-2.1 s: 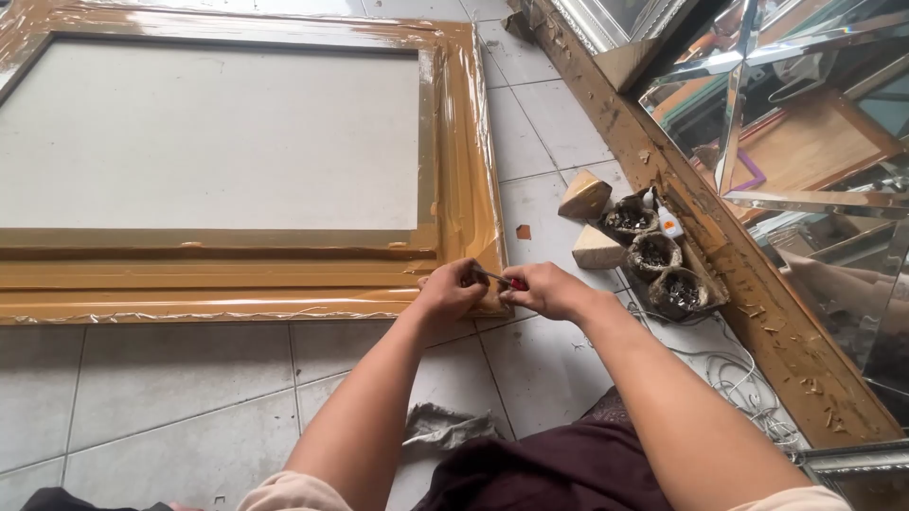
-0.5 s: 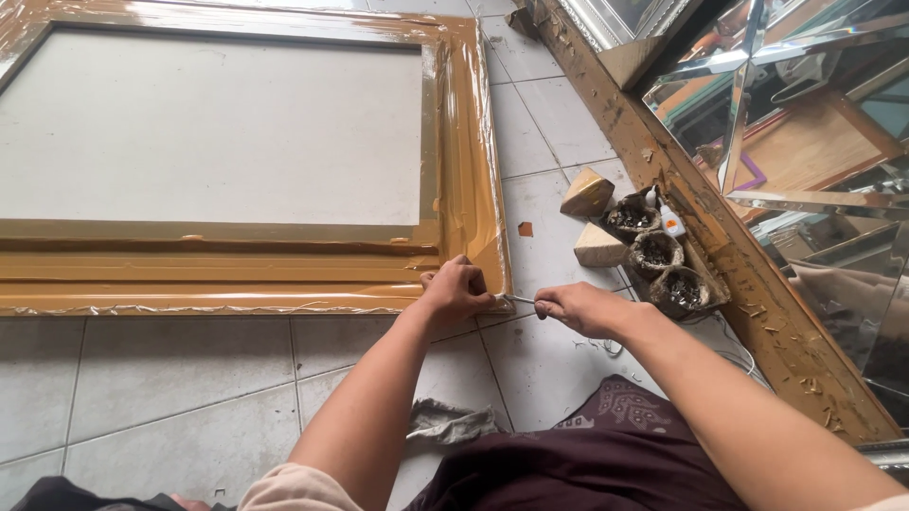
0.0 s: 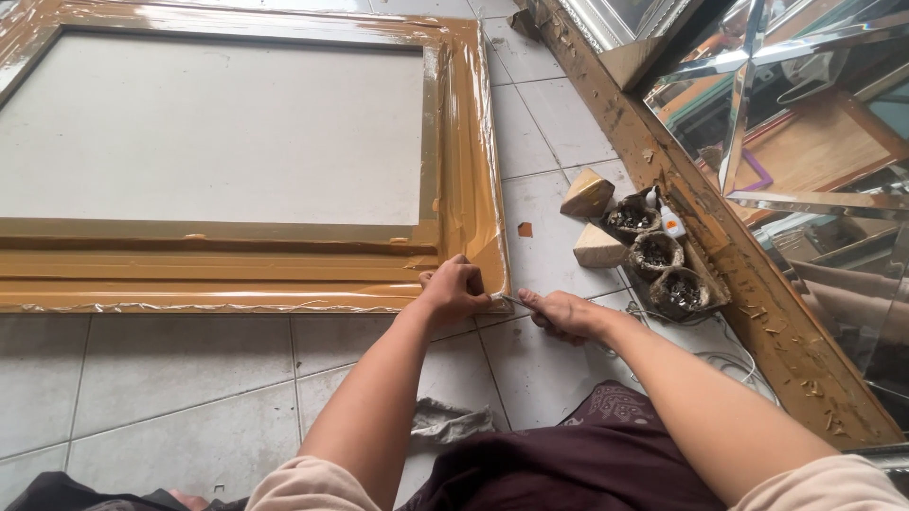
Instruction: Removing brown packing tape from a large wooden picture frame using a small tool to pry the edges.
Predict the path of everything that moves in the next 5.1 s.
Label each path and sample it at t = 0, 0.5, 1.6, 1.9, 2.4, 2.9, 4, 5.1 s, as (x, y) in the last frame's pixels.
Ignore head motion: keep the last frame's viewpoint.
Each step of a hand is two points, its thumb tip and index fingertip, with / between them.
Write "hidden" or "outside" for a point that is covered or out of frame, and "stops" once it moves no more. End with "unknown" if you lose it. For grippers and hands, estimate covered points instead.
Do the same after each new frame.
small metal hand tool with red handle: (528, 304) (541, 278) (509, 275) (525, 267) (620, 288) (501, 265) (531, 305) (529, 302)
left hand: (490, 305)/(479, 297) (488, 307)/(477, 299) (492, 308)/(487, 295) (492, 307)/(488, 295) (481, 286)/(485, 278) (480, 266)/(474, 247) (413, 366)/(403, 310) (452, 341)/(442, 280)
right hand: (520, 286)/(551, 324) (524, 296)/(551, 301) (503, 293)/(514, 305) (514, 290)/(526, 300) (602, 307)/(618, 313) (496, 297)/(503, 290) (536, 315)/(531, 304) (535, 316)/(527, 297)

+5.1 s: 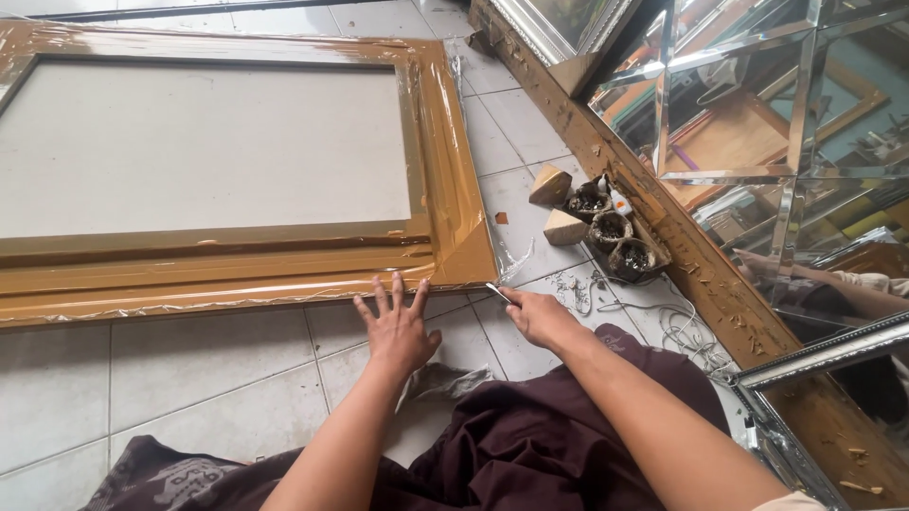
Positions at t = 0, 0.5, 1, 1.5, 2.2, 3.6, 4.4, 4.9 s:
small metal hand tool with red handle: (504, 297) (503, 296) (502, 296) (502, 307) (502, 295) (494, 311) (494, 344) (488, 304)
left hand: (436, 338)/(422, 282) (445, 336)/(436, 282) (446, 339)/(438, 282) (432, 345)/(437, 285) (451, 317)/(436, 267) (409, 268)/(388, 227) (427, 290)/(383, 226) (422, 292)/(378, 228)
right hand: (511, 308)/(502, 292) (512, 309)/(503, 294) (514, 310)/(504, 296) (495, 322)/(500, 329) (506, 300)/(508, 308) (496, 316)/(497, 341) (490, 295)/(478, 325) (488, 321)/(500, 330)

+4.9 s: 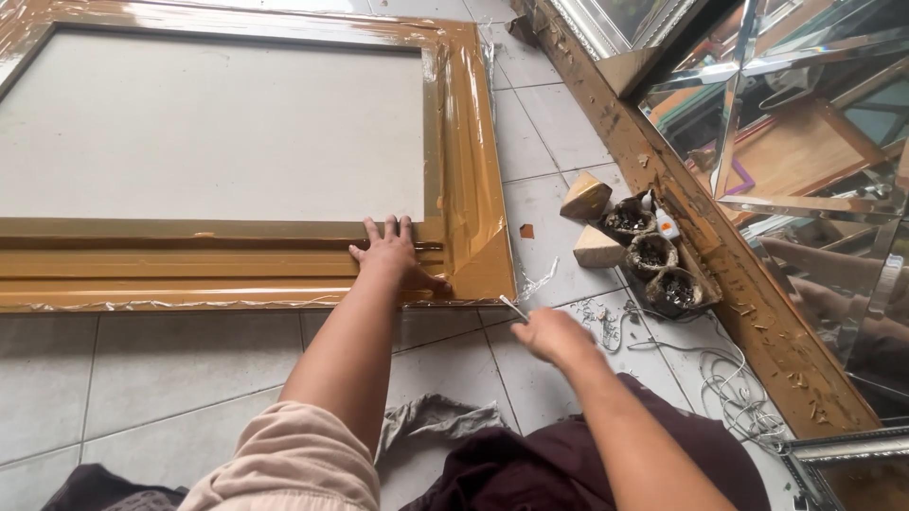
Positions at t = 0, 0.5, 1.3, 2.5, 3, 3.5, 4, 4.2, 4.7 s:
small metal hand tool with red handle: (517, 311) (511, 274) (515, 262) (508, 275) (510, 276) (513, 270) (506, 272) (507, 273) (532, 261)
right hand: (517, 330)/(528, 339) (508, 298)/(508, 294) (504, 281)/(515, 297) (507, 303)/(510, 302) (511, 297)/(521, 303) (513, 294)/(519, 298) (511, 296)/(518, 304) (514, 294)/(520, 301) (521, 270)/(527, 276)

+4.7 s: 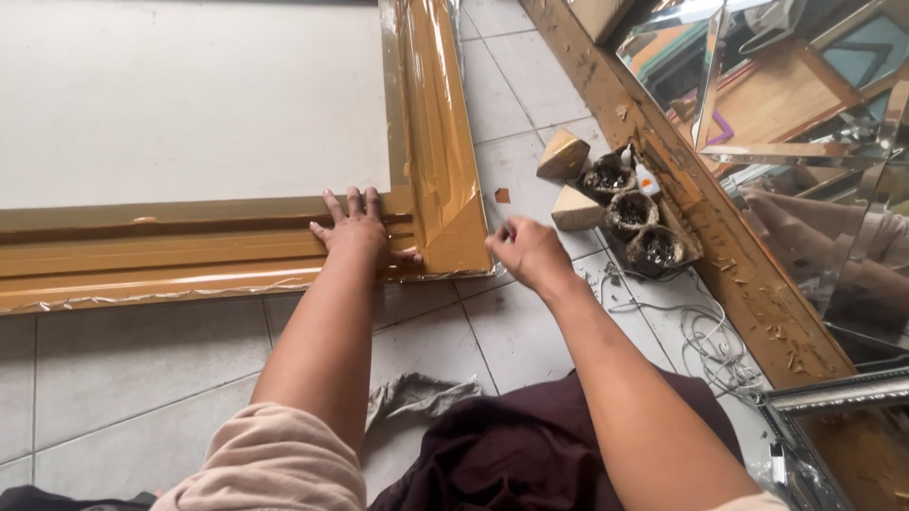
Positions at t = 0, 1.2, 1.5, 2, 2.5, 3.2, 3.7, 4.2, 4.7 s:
small metal hand tool with red handle: (506, 231) (558, 221) (590, 215) (599, 180) (620, 172) (480, 234) (492, 249) (478, 278) (479, 279)
left hand: (419, 261)/(371, 191) (422, 260)/(373, 190) (425, 256)/(375, 189) (552, 346)/(518, 285) (571, 256)/(561, 257) (355, 275)/(340, 298) (387, 307)/(385, 254) (393, 321)/(389, 263) (394, 320)/(382, 258)
right hand: (494, 241)/(501, 248) (553, 260)/(549, 254) (567, 244)/(574, 240) (577, 195)/(578, 209) (591, 182)/(590, 193) (488, 271)/(482, 258) (494, 274)/(501, 269) (485, 288)/(484, 289) (486, 292)/(482, 287)

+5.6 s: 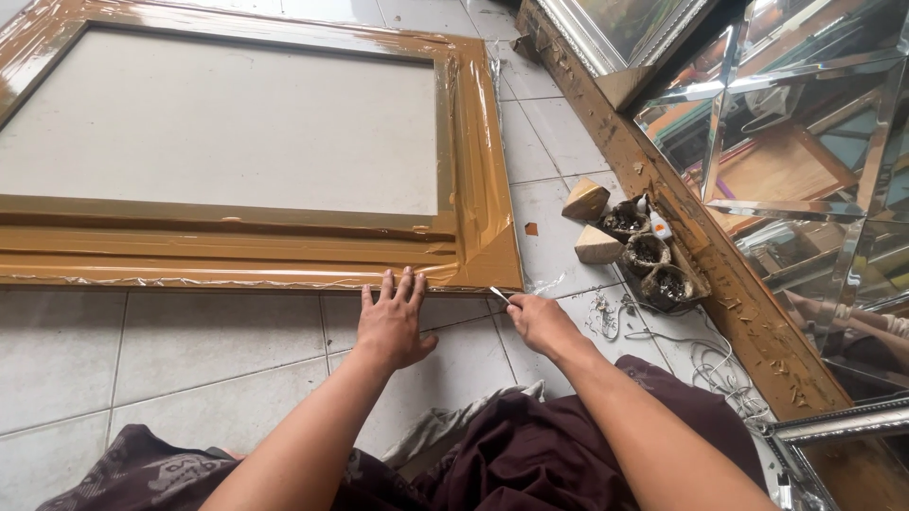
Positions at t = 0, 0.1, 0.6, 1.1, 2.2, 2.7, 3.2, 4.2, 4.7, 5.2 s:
right hand: (514, 310)/(508, 306) (515, 307)/(508, 303) (512, 305)/(514, 322) (513, 301)/(513, 319) (512, 303)/(514, 320) (520, 288)/(522, 309) (516, 298)/(517, 316) stops

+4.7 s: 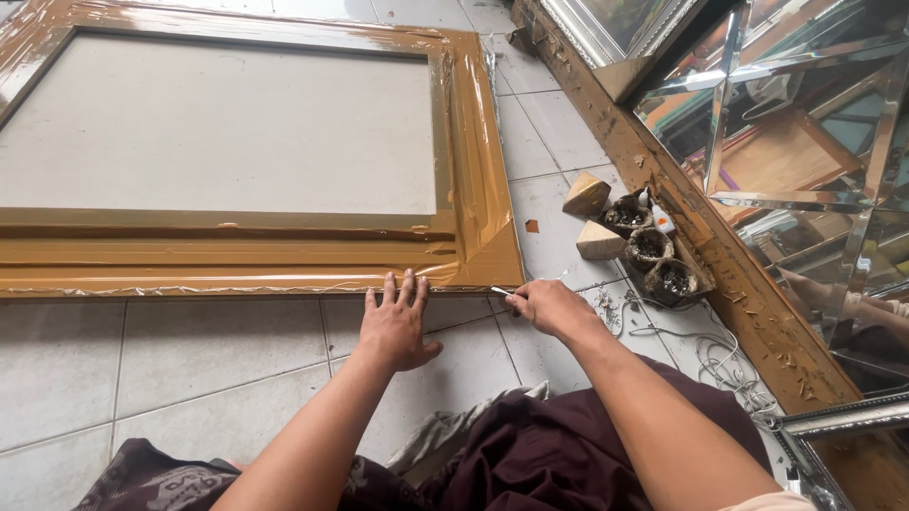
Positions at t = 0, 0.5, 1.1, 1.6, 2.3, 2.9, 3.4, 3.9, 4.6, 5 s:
small metal hand tool with red handle: (506, 294) (504, 292) (507, 298) (530, 313) (506, 292) (512, 294) (506, 288) (499, 290) (504, 259) (487, 266)
left hand: (438, 348)/(423, 281) (438, 348)/(423, 281) (430, 349)/(423, 283) (436, 344)/(423, 283) (437, 339)/(422, 282) (436, 337)/(423, 280) (435, 334)/(423, 280) stops
right hand: (515, 298)/(516, 318) (515, 297)/(514, 316) (502, 307)/(512, 325) (518, 311)/(520, 320) (509, 305)/(505, 307) (516, 300)/(510, 305) (516, 295)/(514, 299) (500, 287)/(495, 304) (492, 280)/(498, 282) (492, 282)/(499, 289)

